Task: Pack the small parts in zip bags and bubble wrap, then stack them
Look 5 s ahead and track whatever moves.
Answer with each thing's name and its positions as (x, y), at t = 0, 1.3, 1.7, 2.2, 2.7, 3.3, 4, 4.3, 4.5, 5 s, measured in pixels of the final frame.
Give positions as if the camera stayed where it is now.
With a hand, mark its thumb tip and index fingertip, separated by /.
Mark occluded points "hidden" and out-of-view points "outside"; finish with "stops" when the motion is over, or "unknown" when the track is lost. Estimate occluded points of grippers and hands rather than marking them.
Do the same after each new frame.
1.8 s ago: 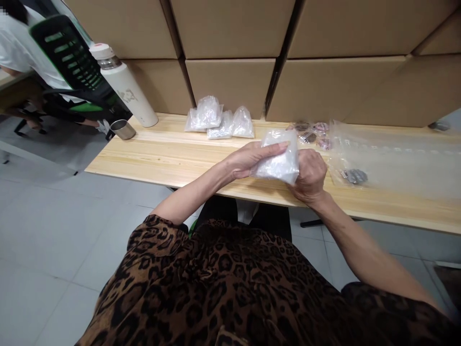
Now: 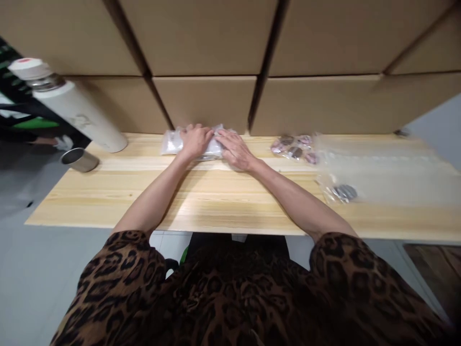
clear air-column wrap sheet with printed marks: hidden hidden (393, 190) (307, 192) (255, 204) (253, 214) stops
pink badge in clear bag: hidden hidden hidden hidden (281, 150) (262, 186) (252, 189) hidden hidden hidden
brown badge in clear bag: hidden hidden hidden hidden hidden (291, 149) (290, 135) (254, 193) (252, 195) (249, 201)
left hand: (213, 130)/(212, 136) (226, 137)/(223, 128) (243, 144)/(240, 132) (275, 201)/(269, 185) (200, 196)/(194, 169) (256, 192)/(251, 176) (250, 191)/(244, 175) (245, 186)/(245, 176) (248, 190)/(244, 177) (247, 202)/(242, 181)
right hand: (216, 151)/(212, 140) (318, 146)/(322, 133) (343, 176)/(337, 183) (276, 215)/(266, 213) (276, 155)/(274, 150) (270, 180)/(261, 172) (285, 141)/(285, 140) (258, 191)/(268, 188) (251, 192)/(264, 192) (249, 204)/(248, 191)

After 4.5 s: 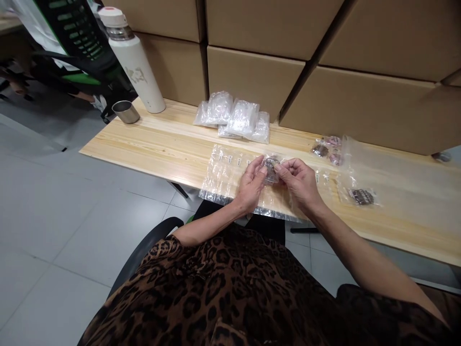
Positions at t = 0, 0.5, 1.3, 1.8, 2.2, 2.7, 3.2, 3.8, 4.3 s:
clear air-column wrap sheet with printed marks: (267, 186) (267, 186) (266, 189) (272, 188) (273, 189) (274, 190) (277, 188) (284, 188) (274, 187)
brown badge in clear bag: (272, 168) (271, 168) (279, 176) (265, 166) (255, 165) (254, 165) (256, 163) (256, 164) hidden
left hand: (267, 167)/(265, 156) (267, 171)/(265, 155) (215, 163)/(208, 147) (221, 184)/(218, 173) (220, 180)/(212, 177) (221, 177)/(210, 173) (223, 173)/(216, 173) (243, 159)/(234, 168) (263, 170)/(265, 167)
right hand: (272, 165)/(282, 171) (269, 172)/(268, 166) (278, 179)/(293, 181) (262, 162)/(275, 165) (247, 159)/(260, 163) (256, 161)/(259, 161) (254, 167)/(251, 169) (259, 171)/(255, 171) (293, 160)/(282, 157)

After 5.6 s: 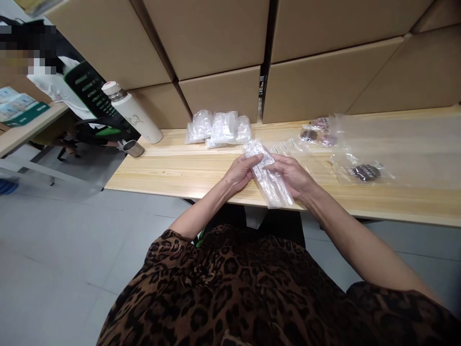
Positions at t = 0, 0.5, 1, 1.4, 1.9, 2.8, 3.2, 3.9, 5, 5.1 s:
clear air-column wrap sheet with printed marks: (269, 175) (259, 165) (257, 167) (266, 160) (273, 176) (259, 154) (254, 163) (212, 120) (214, 124) (215, 123)
left hand: (267, 153)/(262, 153) (266, 156)/(260, 151) (256, 151)/(256, 151) (252, 142)/(266, 150) (274, 159)/(273, 155) (255, 139)/(260, 140) (259, 150)/(258, 151) (214, 112)/(209, 107) (226, 120)/(222, 120) (226, 119)/(222, 118)
right hand: (263, 168)/(261, 161) (260, 179)/(259, 150) (257, 185)/(254, 158) (266, 174)/(264, 147) (268, 169)/(270, 160) (265, 178)/(270, 179) (269, 160)/(269, 143) (221, 121)/(213, 114) (316, 126)/(317, 117) (352, 139)/(356, 133)

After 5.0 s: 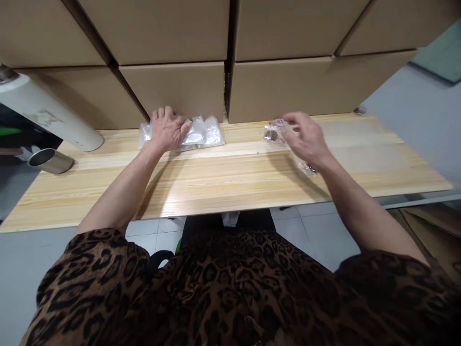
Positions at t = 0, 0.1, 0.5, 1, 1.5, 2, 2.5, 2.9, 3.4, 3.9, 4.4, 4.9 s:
clear air-column wrap sheet: hidden hidden hidden (356, 162) (356, 162) (353, 159) (282, 181) (264, 188) (251, 189) stops
dark patterned badge in clear bag: (311, 168) (311, 168) (316, 164) (326, 159) (232, 171) (166, 166) stops
dark badge in clear bag: (272, 136) (272, 136) (272, 136) (272, 136) (272, 136) (272, 136) (272, 136) (270, 136) (272, 129) (240, 184) stops
pink badges in clear bags: (279, 124) (279, 124) (279, 124) (279, 124) (279, 124) (279, 124) (279, 124) (279, 124) (280, 125) (281, 126) (282, 126) (246, 184)
left hand: (191, 122)/(186, 121) (190, 120)/(185, 118) (190, 113)/(183, 108) (229, 160)/(228, 141) (239, 181)/(237, 174) (166, 168)/(151, 153) (246, 186)/(236, 171) (216, 191)/(204, 170) (216, 194)/(211, 171) (239, 173)/(242, 170) (236, 172)/(237, 174) (229, 168)/(247, 170)
right hand: (279, 130)/(278, 122) (305, 141)/(306, 135) (309, 172)/(308, 163) (318, 164)/(313, 156) (275, 167)/(271, 160) (318, 156)/(313, 162) (248, 208)/(231, 205) (269, 145)/(266, 135) (270, 137)/(263, 130) (265, 138)/(265, 128) (271, 118)/(282, 125) (247, 186)/(250, 177)

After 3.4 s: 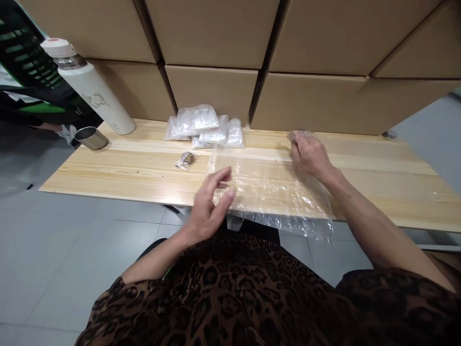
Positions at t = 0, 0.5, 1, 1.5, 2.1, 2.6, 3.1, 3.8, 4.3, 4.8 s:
clear air-column wrap sheet: (270, 189) (270, 189) (270, 189) (270, 189) (270, 189) (270, 189) (270, 189) (269, 194) (274, 190) (279, 193)
dark badge in clear bag: (293, 138) (253, 186) (252, 185) (252, 187) hidden hidden hidden hidden hidden hidden
pink badges in clear bags: (304, 135) (304, 136) (305, 137) (263, 185) (260, 186) (261, 189) (270, 182) (276, 176) (253, 166) (254, 166)
left hand: (233, 188)/(231, 166) (255, 174)/(258, 172) (252, 173)/(253, 175) (247, 167)/(264, 173) (265, 185)/(261, 176) (263, 189)/(267, 178) (262, 188)/(264, 169) (217, 188)/(210, 164) (224, 180)/(219, 179) (240, 158)/(236, 170)
right hand: (291, 145)/(284, 138) (285, 146)/(287, 136) (294, 128)/(304, 136) (264, 186)/(267, 179) (261, 182)/(265, 173) (265, 190)/(257, 182) (268, 187)/(265, 182) (276, 179)/(287, 182) (246, 167)/(255, 167) (247, 167)/(254, 166)

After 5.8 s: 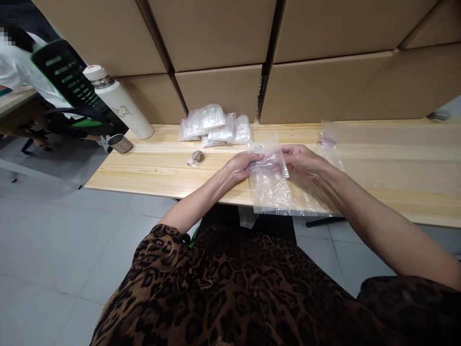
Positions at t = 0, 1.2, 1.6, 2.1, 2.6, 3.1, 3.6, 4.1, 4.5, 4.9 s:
clear air-column wrap sheet: (272, 179) (285, 177) (291, 183) (276, 162) (272, 162) (294, 177) (289, 175) (279, 166) (274, 150) (271, 162)
left hand: (265, 157)/(263, 154) (280, 147)/(276, 150) (280, 151)/(281, 150) (260, 133)/(271, 135) (262, 142)/(269, 145) (267, 139)/(283, 143) (283, 150)/(279, 148) (281, 144)/(276, 144) (275, 134)/(276, 140) (287, 161)/(278, 156)
right hand: (266, 153)/(269, 150) (271, 166)/(271, 150) (281, 165)/(280, 156) (269, 178)/(275, 150) (272, 175)/(274, 149) (287, 167)/(284, 160) (284, 167)/(283, 151) (277, 178)/(272, 153) (286, 165)/(289, 166) (272, 158)/(283, 131)

